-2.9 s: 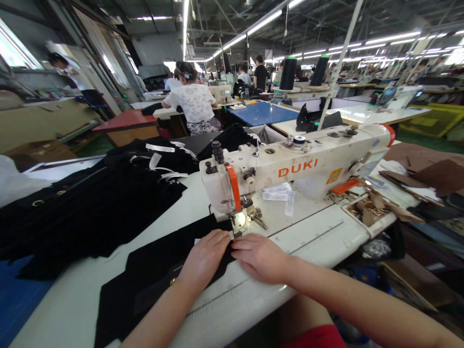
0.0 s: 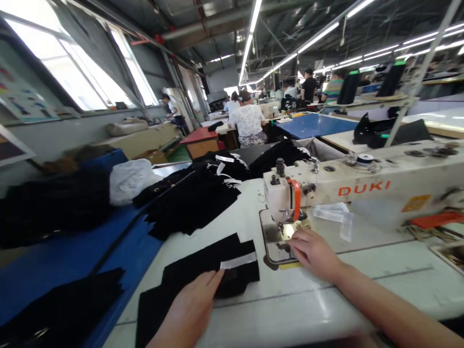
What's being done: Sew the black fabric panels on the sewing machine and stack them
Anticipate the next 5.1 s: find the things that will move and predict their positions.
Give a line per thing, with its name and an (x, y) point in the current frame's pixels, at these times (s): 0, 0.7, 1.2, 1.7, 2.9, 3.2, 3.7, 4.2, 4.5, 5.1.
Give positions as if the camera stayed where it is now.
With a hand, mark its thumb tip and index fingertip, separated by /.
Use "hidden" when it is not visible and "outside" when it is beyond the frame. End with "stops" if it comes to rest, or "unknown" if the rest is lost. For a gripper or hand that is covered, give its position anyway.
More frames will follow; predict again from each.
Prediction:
black fabric panel: (194, 280) (179, 194) (182, 188) stops
black fabric panel: (62, 311) (62, 311) outside outside (228, 253) (234, 251) (229, 264) (227, 264) (225, 263) (225, 260)
white label strip: (239, 261) (223, 158) stops
white label strip: (347, 226) (347, 226) hidden hidden (342, 228) (342, 224) (310, 255) (257, 248) (257, 246) (259, 243)
left hand: (200, 290)/(217, 267) (169, 211)/(165, 200) outside (70, 313)/(76, 311) (270, 275)/(267, 264) (274, 281)/(272, 265) (287, 268)/(286, 246) (256, 252)/(261, 251) (258, 249)/(266, 249) (267, 245)/(275, 244)
right hand: (291, 246)/(285, 249) (291, 250)/(284, 250) (292, 261)/(287, 253) (291, 257)/(286, 252) (342, 233)/(338, 233) (342, 230)/(340, 237) (324, 249)/(323, 253) (289, 278)/(278, 268) (281, 276)/(272, 262) (282, 276)/(274, 262)

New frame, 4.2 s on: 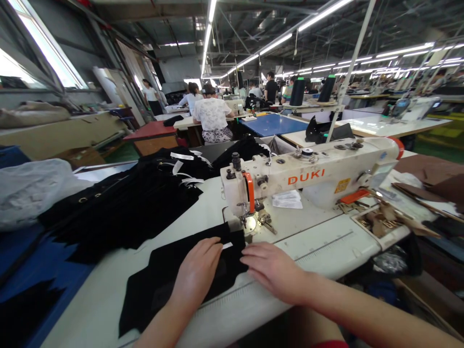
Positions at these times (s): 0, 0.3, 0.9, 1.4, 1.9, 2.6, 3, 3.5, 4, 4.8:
black fabric panel: (181, 274) (180, 273) (182, 268) (185, 265) (184, 266) (189, 257) (192, 253) (194, 250) (195, 250) (197, 246)
white label strip: (219, 248) (220, 247) (221, 243) (225, 241) (225, 242) (225, 237) (226, 235) (227, 233) (227, 232) (227, 228)
left hand: (218, 253)/(224, 251) (221, 249)/(229, 248) (230, 244)/(239, 241) (234, 242)/(242, 241) (234, 244)/(242, 243) (243, 248)/(244, 234) (243, 248)/(246, 234) (244, 243)/(247, 230) (245, 242)/(247, 229) (243, 236)/(244, 226)
right hand: (250, 271)/(240, 264) (244, 271)/(236, 259) (245, 271)/(237, 259) (245, 269)/(238, 258) (248, 266)/(240, 259) (249, 236)/(249, 238) (251, 236)/(249, 236) stops

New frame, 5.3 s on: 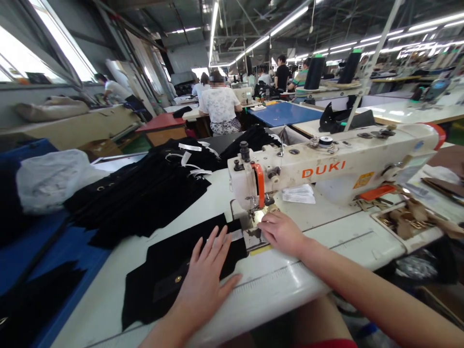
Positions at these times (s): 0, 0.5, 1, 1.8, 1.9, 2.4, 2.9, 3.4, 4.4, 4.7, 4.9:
black fabric panel: (181, 269) (93, 211) (132, 188) (127, 185) stops
black fabric panel: hidden hidden outside outside outside (164, 271) (193, 251) (194, 253) (192, 261) stops
white label strip: (229, 238) (206, 188) (188, 148) stops
white label strip: hidden hidden hidden hidden hidden hidden (294, 191) (296, 191) (233, 234) stops
left hand: (233, 273)/(230, 238) (65, 203)/(60, 191) (121, 201)/(111, 185) unknown
right hand: (261, 230)/(258, 232) (262, 233)/(255, 236) (263, 235)/(256, 238) (262, 241)/(257, 239) (262, 240)/(257, 239) (273, 225)/(266, 226) (300, 201)/(298, 205) (302, 198)/(298, 201) (253, 269)/(246, 257) (251, 263)/(246, 255) (253, 261)/(246, 256)

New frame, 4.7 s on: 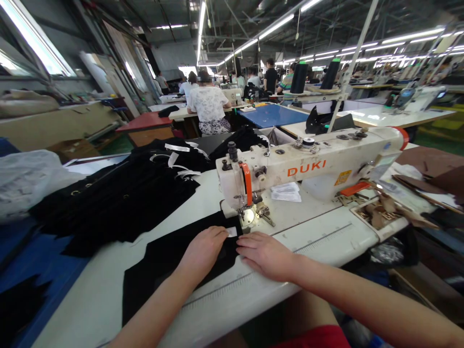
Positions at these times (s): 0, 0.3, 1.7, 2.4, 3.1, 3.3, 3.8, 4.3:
black fabric panel: (180, 263) (179, 261) (189, 255) (185, 260) (186, 260) (186, 259) (185, 258) (188, 253)
white label strip: hidden hidden (183, 244) (193, 236) stops
left hand: (221, 238)/(229, 238) (223, 233)/(227, 236) (189, 248)/(190, 241) (229, 228)/(235, 229) (234, 232)/(239, 234) (234, 232)/(239, 233) (235, 236)/(240, 232) (239, 238)/(243, 226)
right hand: (241, 260)/(236, 254) (243, 259)/(237, 254) (237, 232)/(239, 236) (244, 251)/(239, 245) (245, 259)/(239, 250) (245, 259)/(239, 250) (245, 238)/(244, 235) (246, 230)/(249, 232)

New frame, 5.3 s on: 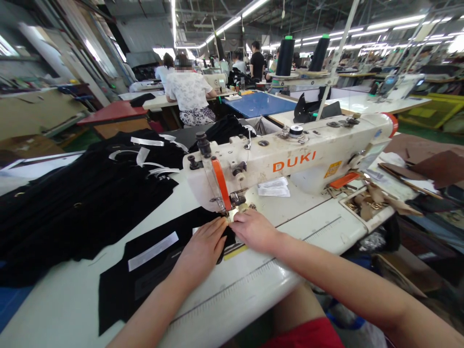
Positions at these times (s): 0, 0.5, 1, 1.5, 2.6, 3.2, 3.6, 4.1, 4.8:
black fabric panel: (160, 263) (161, 262) (143, 289) (140, 296) hidden (34, 198) stops
black fabric panel: outside outside outside outside outside outside hidden hidden (152, 272)
white label strip: (209, 227) (207, 221) (206, 239) (201, 241) hidden (95, 158) stops
white label strip: (153, 250) (153, 250) (98, 302) (44, 307) hidden outside hidden hidden (189, 306)
left hand: (223, 237)/(228, 223) (223, 229)/(225, 216) (192, 265)/(192, 236) (93, 281)/(111, 274) unknown
right hand: (233, 229)/(235, 231) (232, 226)/(236, 229) (234, 234)/(234, 237) (220, 270)/(209, 266) (215, 272)/(205, 280) (218, 273)/(208, 278) (217, 278)/(210, 280) (216, 276)/(208, 282) (231, 263)/(217, 259)

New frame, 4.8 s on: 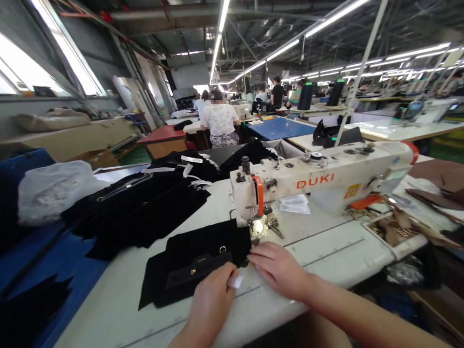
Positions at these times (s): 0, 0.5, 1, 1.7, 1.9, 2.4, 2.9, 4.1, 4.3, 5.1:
black fabric panel: (196, 261) (198, 269) (192, 266) (196, 265) (196, 265) (196, 263) (196, 263) (202, 254) stops
white label strip: (235, 280) (229, 252) (232, 245) (234, 240) (234, 242) (234, 241) (234, 241) (237, 233) stops
left hand: (228, 279)/(236, 280) (226, 254)/(229, 242) (226, 248)/(236, 239) (238, 244)/(245, 242) (238, 246)/(245, 246) (243, 244)/(250, 243) (245, 243)/(251, 242) (249, 242)/(254, 232) stops
right hand: (258, 265)/(246, 260) (258, 266)/(251, 272) (255, 271)/(246, 263) (257, 274)/(248, 265) (257, 275)/(248, 266) (258, 273)/(248, 267) (258, 274)/(249, 266) (259, 236)/(258, 238) stops

